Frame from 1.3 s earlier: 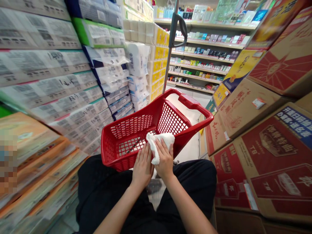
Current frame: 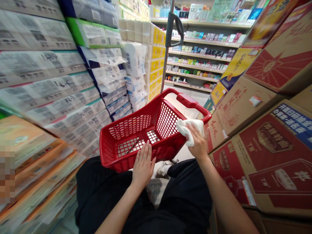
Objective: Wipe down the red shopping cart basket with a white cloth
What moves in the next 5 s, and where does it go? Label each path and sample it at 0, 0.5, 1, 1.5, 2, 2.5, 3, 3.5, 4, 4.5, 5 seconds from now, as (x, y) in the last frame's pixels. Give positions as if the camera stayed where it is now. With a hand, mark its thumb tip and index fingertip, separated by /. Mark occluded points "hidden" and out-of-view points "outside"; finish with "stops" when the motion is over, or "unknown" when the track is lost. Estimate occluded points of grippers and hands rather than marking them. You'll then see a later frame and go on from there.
white cloth: (190, 130) (158, 145) (194, 127) (162, 144) (182, 133) (174, 138) (160, 143) (200, 121) (191, 126) (198, 123) (206, 117)
left hand: (154, 157)/(151, 144) (151, 161)/(151, 146) (154, 157)/(151, 144) (152, 159)/(151, 145) (153, 158)/(151, 145) (153, 158)/(151, 145) (153, 159)/(151, 145) (160, 154)/(155, 141) (181, 146)/(179, 132) stops
right hand: (186, 136)/(183, 128) (153, 155)/(151, 143) (191, 133)/(189, 125) (160, 154)/(156, 142) (176, 141)/(175, 131) (173, 146)/(170, 135) (156, 153)/(154, 141) (199, 125)/(196, 118) (189, 135)/(184, 127) (193, 129)/(191, 122) (209, 122)/(204, 116)

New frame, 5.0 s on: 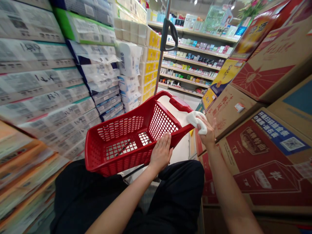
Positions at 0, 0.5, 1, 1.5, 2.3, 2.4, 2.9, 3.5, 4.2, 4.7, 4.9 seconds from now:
white cloth: (196, 121) (180, 132) (186, 128) (196, 120) (194, 122) (190, 125) (196, 121) (194, 125) (195, 125) (177, 133) (196, 122)
left hand: (172, 149)/(171, 135) (172, 149)/(170, 136) (172, 149)/(171, 135) (173, 149)/(171, 135) (172, 150)/(171, 135) (172, 150)/(171, 135) (172, 150)/(171, 135) (173, 150)/(171, 135) (172, 149)/(171, 135) (169, 152)/(170, 138) (167, 153)/(169, 138)
right hand: (199, 126)/(195, 120) (179, 140)/(174, 133) (179, 134)/(179, 126) (198, 124)/(196, 118) (191, 126)/(191, 119) (184, 130)/(184, 123) (199, 124)/(196, 118) (192, 132)/(190, 126) (194, 129)/(191, 124) (175, 142)/(171, 136) (196, 127)/(193, 123)

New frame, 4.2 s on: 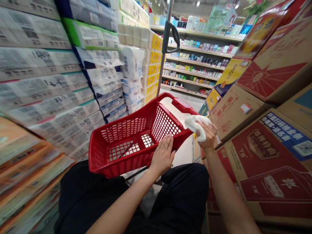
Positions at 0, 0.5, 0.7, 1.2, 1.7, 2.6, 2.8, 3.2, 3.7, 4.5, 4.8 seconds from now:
white cloth: (197, 126) (179, 135) (199, 124) (178, 135) (193, 128) (180, 135) (200, 124) (184, 132) (197, 122) (176, 136) (179, 136)
left hand: (174, 151)/(173, 137) (171, 154)/(173, 139) (169, 155)/(171, 140) (169, 154)/(171, 141) (169, 154)/(171, 140) stops
right hand: (197, 130)/(194, 126) (177, 144)/(173, 138) (199, 129)/(196, 124) (177, 143)/(174, 137) (189, 134)/(187, 128) (178, 144)/(175, 136) (200, 130)/(198, 124) (179, 141)/(177, 131) (200, 125)/(197, 119) (172, 145)/(170, 138) (177, 145)/(173, 138)

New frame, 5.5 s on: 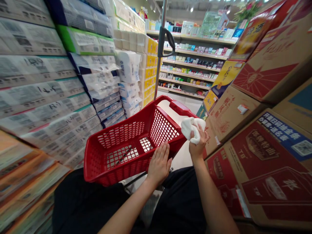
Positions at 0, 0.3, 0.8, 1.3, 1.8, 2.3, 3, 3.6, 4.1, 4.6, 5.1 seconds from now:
white cloth: (193, 128) (179, 137) (183, 137) (196, 127) (192, 130) (178, 136) (191, 131) (194, 127) (180, 136) (192, 126) (194, 123)
red shopping cart: (140, 143) (140, 143) (141, 143) (141, 143) (140, 143) (140, 143) (140, 143) (141, 142) (141, 143) (141, 142) (146, 137)
right hand: (193, 132)/(191, 128) (176, 145)/(174, 138) (186, 144)/(179, 139) (194, 134)/(194, 127) (186, 135)/(184, 131) (172, 144)/(169, 140) (189, 136)/(185, 132) (197, 131)/(193, 127) (178, 141)/(173, 138) (196, 124)/(193, 125) (198, 121)/(196, 123)

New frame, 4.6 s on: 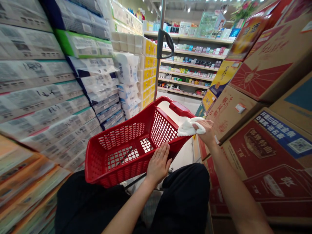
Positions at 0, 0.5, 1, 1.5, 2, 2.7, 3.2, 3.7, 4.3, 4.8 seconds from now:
white cloth: (191, 127) (193, 123) (200, 123) (170, 124) (146, 135) (151, 139) (146, 137) (145, 136) (158, 174) (156, 178)
red shopping cart: (141, 144) (146, 138) (161, 126) (164, 118) (159, 123) (159, 122) (160, 121) (154, 126) stops
left hand: (170, 159)/(170, 145) (174, 155)/(173, 140) (175, 138)/(174, 127) (151, 118)/(153, 117) (133, 121)/(140, 118) (143, 140)/(141, 131) (139, 137)/(136, 130) (141, 128)/(137, 124) (148, 163)/(148, 153) (177, 218)/(167, 173)
right hand: (195, 125)/(192, 126) (196, 121)/(195, 123) (201, 122)/(199, 125) (168, 128)/(164, 123) (147, 141)/(139, 133) (209, 97)/(202, 72) unknown

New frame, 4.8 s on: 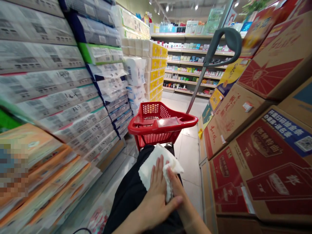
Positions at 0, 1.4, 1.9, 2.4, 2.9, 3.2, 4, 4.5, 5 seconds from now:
white cloth: (159, 168) (164, 133) (161, 134) (139, 139) (162, 133) (142, 137) (132, 134) (139, 135) (140, 134)
red shopping cart: (158, 124) (149, 122) (149, 122) (149, 121) (148, 122) (148, 120) (137, 118) (139, 119) (140, 118)
left hand: (177, 201)/(170, 164) (134, 147)/(130, 131) (135, 148)/(130, 133) (135, 150)/(129, 136) (136, 148)/(129, 133) (135, 151)/(128, 135) (125, 147)/(116, 133) stops
right hand: (167, 166)/(160, 162) (159, 141)/(156, 128) (157, 143)/(152, 132) (132, 149)/(127, 134) (156, 140)/(153, 128) (134, 145)/(128, 131) (127, 144)/(120, 133) (136, 144)/(129, 133) (134, 143)/(130, 129)

